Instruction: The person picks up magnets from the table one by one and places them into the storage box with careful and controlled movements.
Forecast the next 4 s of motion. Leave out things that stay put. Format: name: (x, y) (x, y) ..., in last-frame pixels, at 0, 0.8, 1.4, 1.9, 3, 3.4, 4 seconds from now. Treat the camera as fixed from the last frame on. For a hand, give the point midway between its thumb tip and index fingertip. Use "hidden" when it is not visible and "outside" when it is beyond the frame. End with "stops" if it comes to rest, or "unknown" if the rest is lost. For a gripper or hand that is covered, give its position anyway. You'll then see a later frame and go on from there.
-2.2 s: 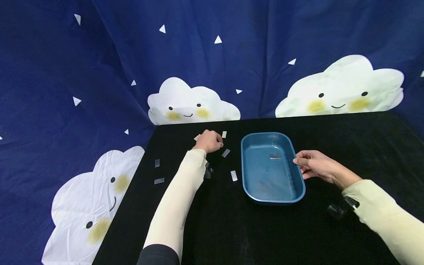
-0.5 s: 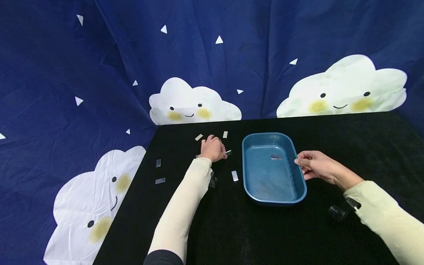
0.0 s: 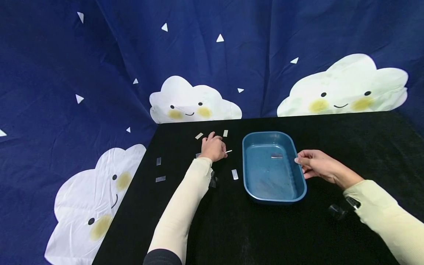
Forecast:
small flat silver bar magnet: (229, 152) (230, 140) (245, 130) (260, 138) (262, 145) (261, 146) (265, 148)
left hand: (227, 156) (228, 145) (242, 135) (256, 142) (259, 147) (259, 149) (262, 150)

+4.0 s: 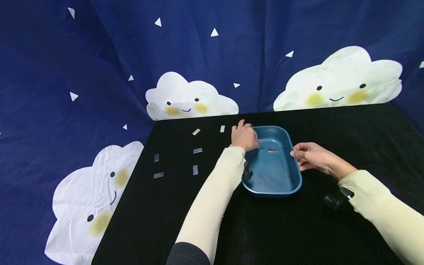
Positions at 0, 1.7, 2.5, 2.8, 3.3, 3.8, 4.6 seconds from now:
small flat silver bar magnet: (261, 143) (261, 152) stops
left hand: (258, 145) (259, 145) (245, 130) (225, 126) (198, 135) stops

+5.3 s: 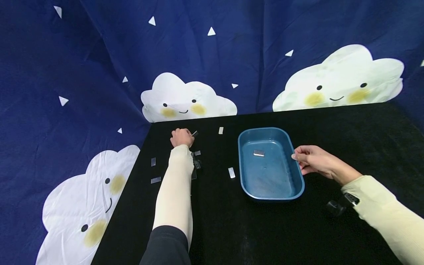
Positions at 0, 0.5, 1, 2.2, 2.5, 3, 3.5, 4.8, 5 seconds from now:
small flat silver bar magnet: (194, 133) (194, 133) (194, 130) (220, 121) (235, 122) (254, 126) (273, 134) (277, 157) (277, 158)
left hand: (194, 138) (195, 138) (195, 134) (219, 124) (232, 125) (251, 129) (268, 136) (273, 158) (273, 158)

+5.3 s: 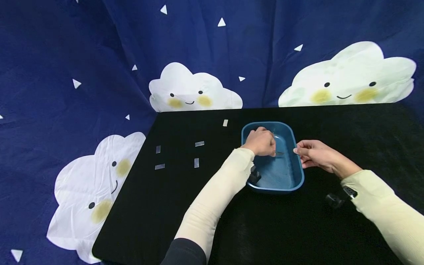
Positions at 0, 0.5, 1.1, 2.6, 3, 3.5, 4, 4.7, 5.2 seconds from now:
left hand: (275, 154) (274, 156) (275, 157) (270, 128) (245, 115) (234, 124) (223, 127) (220, 127) (226, 122)

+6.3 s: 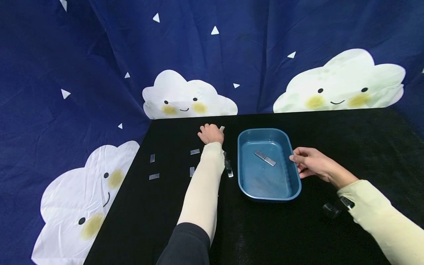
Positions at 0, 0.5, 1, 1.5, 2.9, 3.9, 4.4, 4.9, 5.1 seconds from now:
small flat silver bar magnet: (222, 129) (222, 129) (223, 130) (217, 127) (231, 117) (276, 135) (274, 156) (272, 165) (271, 167)
left hand: (220, 131) (219, 132) (221, 134) (216, 131) (229, 120) (272, 136) (271, 155) (268, 165) (267, 166)

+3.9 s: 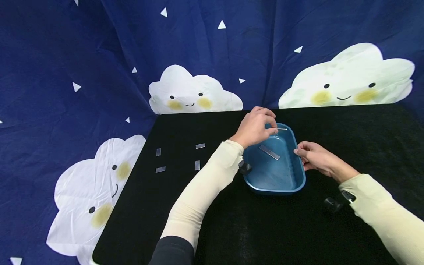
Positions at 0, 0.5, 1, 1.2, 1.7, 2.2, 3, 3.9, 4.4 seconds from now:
small flat silver bar magnet: (282, 130) (280, 151) (277, 160) (276, 161) (274, 166) stops
left hand: (278, 131) (276, 150) (273, 159) (272, 161) (273, 163) (274, 164) (274, 162) (281, 154) (257, 131)

